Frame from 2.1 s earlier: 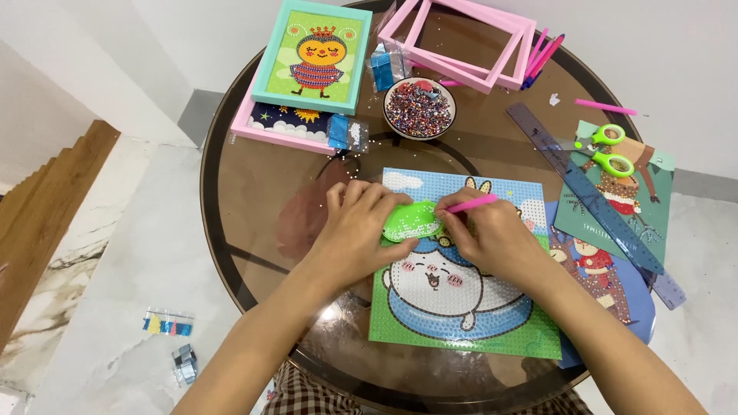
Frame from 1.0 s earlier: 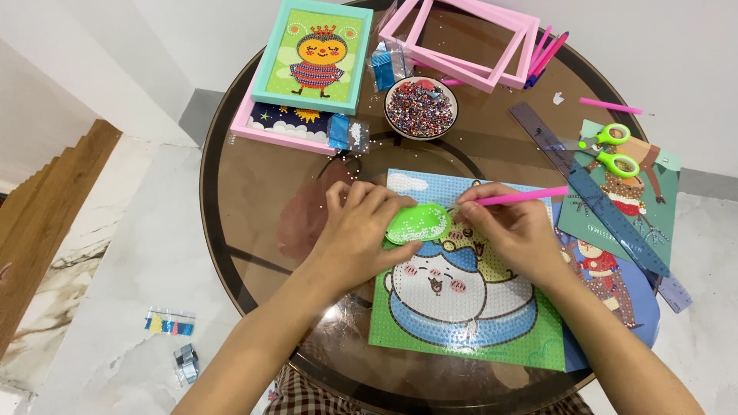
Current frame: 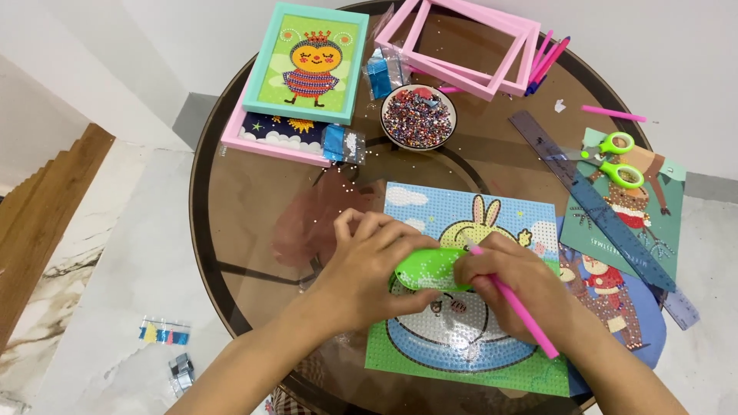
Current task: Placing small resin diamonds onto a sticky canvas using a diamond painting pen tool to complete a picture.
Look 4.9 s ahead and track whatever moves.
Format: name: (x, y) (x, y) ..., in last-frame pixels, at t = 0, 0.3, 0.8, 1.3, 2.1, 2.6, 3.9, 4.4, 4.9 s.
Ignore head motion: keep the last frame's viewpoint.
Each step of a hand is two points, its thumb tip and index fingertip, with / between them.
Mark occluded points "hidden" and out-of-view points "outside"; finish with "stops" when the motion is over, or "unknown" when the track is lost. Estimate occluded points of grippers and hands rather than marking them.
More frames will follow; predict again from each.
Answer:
pink diamond painting pen: (513, 302) (515, 309) (510, 316) (524, 312) (537, 285) (542, 289) (510, 284) (505, 291) (498, 297)
right hand: (473, 274)/(464, 280) (465, 283)/(456, 288) (456, 290)/(452, 293) (474, 283)/(459, 287) (453, 294)/(452, 260) (481, 282)/(462, 259) (457, 286)/(456, 278) (453, 290)/(455, 282) (449, 293)/(452, 284)

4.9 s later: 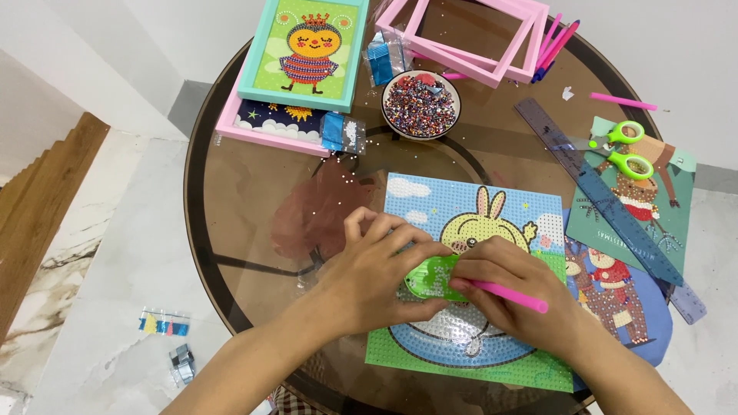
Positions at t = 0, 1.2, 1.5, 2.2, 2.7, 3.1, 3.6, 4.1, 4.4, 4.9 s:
green bead tray: (441, 279) (441, 279) (440, 277) (440, 277) (440, 279) (441, 278) (441, 277) (440, 276) (440, 273) (439, 263)
pink diamond painting pen: (505, 294) (520, 287) (516, 296) (517, 299) (520, 298) (519, 301) (510, 315) (520, 307) (512, 310) (693, 212)
left hand: (445, 307)/(445, 253) (445, 308)/(447, 254) (447, 305)/(446, 252) (444, 308)/(446, 252) (445, 306)/(446, 253) (445, 306)/(449, 252) (445, 305)/(448, 252) (444, 306)/(447, 251) (445, 299)/(443, 249) (441, 286)/(436, 237)
right hand: (454, 289)/(457, 280) (463, 283)/(464, 277) (459, 291)/(460, 287) (458, 295)/(459, 288) (461, 295)/(458, 288) (459, 301)/(459, 296) (449, 307)/(455, 301) (457, 308)/(461, 301) (455, 304)/(459, 298) (623, 212)/(572, 230)

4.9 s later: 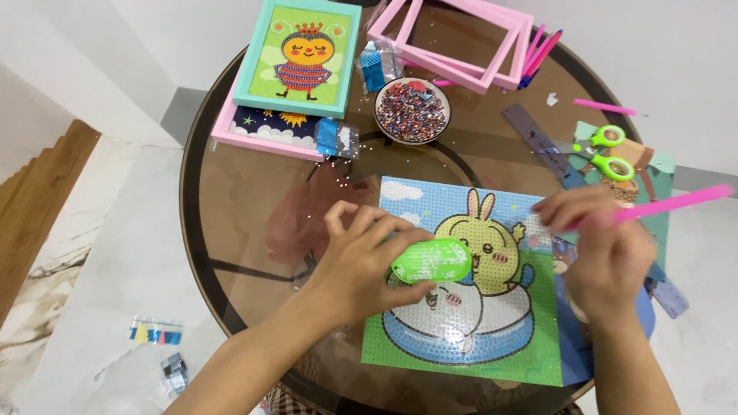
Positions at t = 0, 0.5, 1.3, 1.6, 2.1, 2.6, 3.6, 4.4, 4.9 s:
green bead tray: (432, 262) (427, 256) (421, 251) stops
pink diamond painting pen: (663, 206) (516, 158) (498, 181) stops
pink diamond painting pen: (605, 107) (605, 107) (572, 142) (520, 228) (494, 256) (491, 251) (482, 263) (499, 242) (494, 245)
left hand: (434, 285)/(428, 237) (429, 272)/(424, 233) (425, 277)/(414, 226) stops
right hand: (603, 209)/(557, 228) (529, 170)/(528, 156) (553, 169)/(565, 160) (473, 254)/(462, 251) (456, 269)/(449, 264) (454, 268)/(447, 265) (452, 271)/(446, 268) (458, 259)/(452, 254) (454, 260)/(447, 256)

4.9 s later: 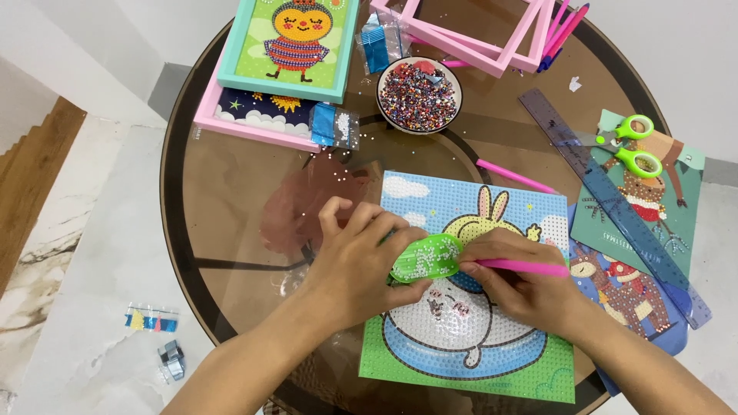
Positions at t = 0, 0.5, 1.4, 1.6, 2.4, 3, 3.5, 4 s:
pink diamond painting pen: (519, 266) (516, 255) (562, 142) (533, 171) stops
pink diamond painting pen: (558, 20) (558, 20) (558, 20) (558, 20) (573, 5) (546, 240) (518, 265) (519, 264)
left hand: (431, 282)/(421, 235) (430, 280)/(421, 234) (426, 282)/(417, 232) (430, 283)/(419, 233) (429, 284)/(418, 235) (423, 277)/(420, 240) (419, 273)/(420, 235) (419, 273)/(419, 234)
right hand: (466, 269)/(458, 263) (465, 266)/(458, 263) (583, 143)/(574, 148) (593, 44)/(577, 44) (572, 27)/(586, 31) (502, 254)/(489, 256) (470, 265)/(460, 259) (469, 262)/(459, 259)

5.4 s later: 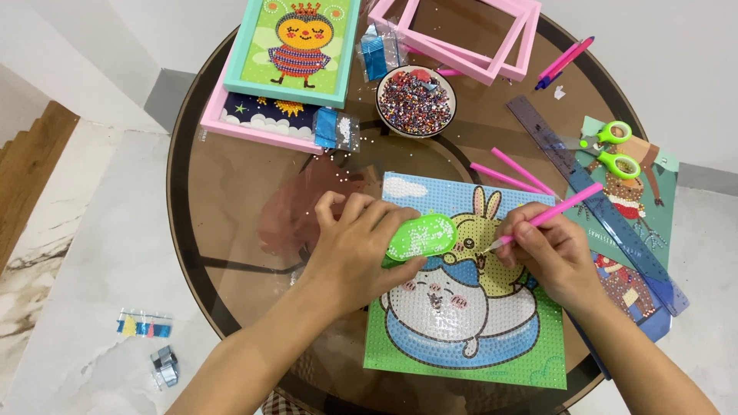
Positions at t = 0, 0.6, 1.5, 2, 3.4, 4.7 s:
green bead tray: (421, 237) (423, 237) (417, 230) (417, 230) (430, 229) (366, 191)
pink diamond painting pen: (547, 216) (509, 289) (452, 300) (449, 306) (656, 231) (612, 311)
translucent blue ruler: (597, 203) (597, 203) (597, 203) (597, 203) (597, 193) (536, 318)
left hand: (419, 255)/(416, 218) (426, 259)/(414, 215) (424, 248)/(406, 210) (425, 249)/(406, 210) (435, 249)/(417, 207) (386, 202)/(374, 152)
right hand: (519, 226)/(501, 233) (460, 307)/(452, 310) (413, 312)/(410, 314) (410, 315)/(406, 316) (613, 226)/(637, 220) (552, 319)/(585, 307)

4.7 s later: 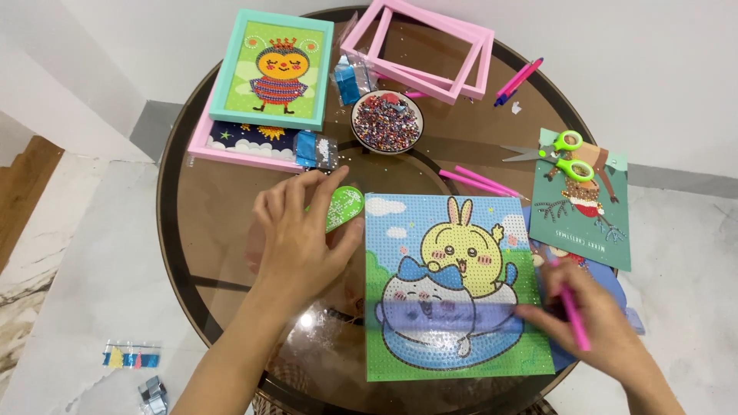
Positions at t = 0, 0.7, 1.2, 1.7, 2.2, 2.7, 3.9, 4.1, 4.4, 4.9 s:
green bead tray: (339, 209) (343, 212) (371, 229) (368, 228) (368, 227) (370, 230) (371, 228) (370, 227) (369, 227) (365, 218)
pink diamond painting pen: (570, 305) (582, 246) (443, 240) (426, 213) (427, 212) (462, 211) (447, 314) (445, 313) (438, 314) (600, 249)
translucent blue ruler: (507, 318) (521, 230) stops
left hand: (358, 218)/(345, 173) (348, 225)/(330, 195) (374, 247)/(366, 208) (375, 244)/(366, 206) (374, 244)/(366, 206) (376, 247)/(367, 209) (378, 244)/(368, 208) (377, 245)/(367, 208) (376, 245)/(365, 208) (371, 234)/(359, 195)
right hand: (521, 318)/(549, 305) (543, 239)/(566, 229) (409, 238)/(401, 219) (397, 223)/(390, 222) (395, 220)/(390, 220) (425, 223)/(414, 222) (414, 321)/(402, 318) (413, 323)/(401, 318) (402, 323)/(396, 322) (589, 238)/(583, 236)

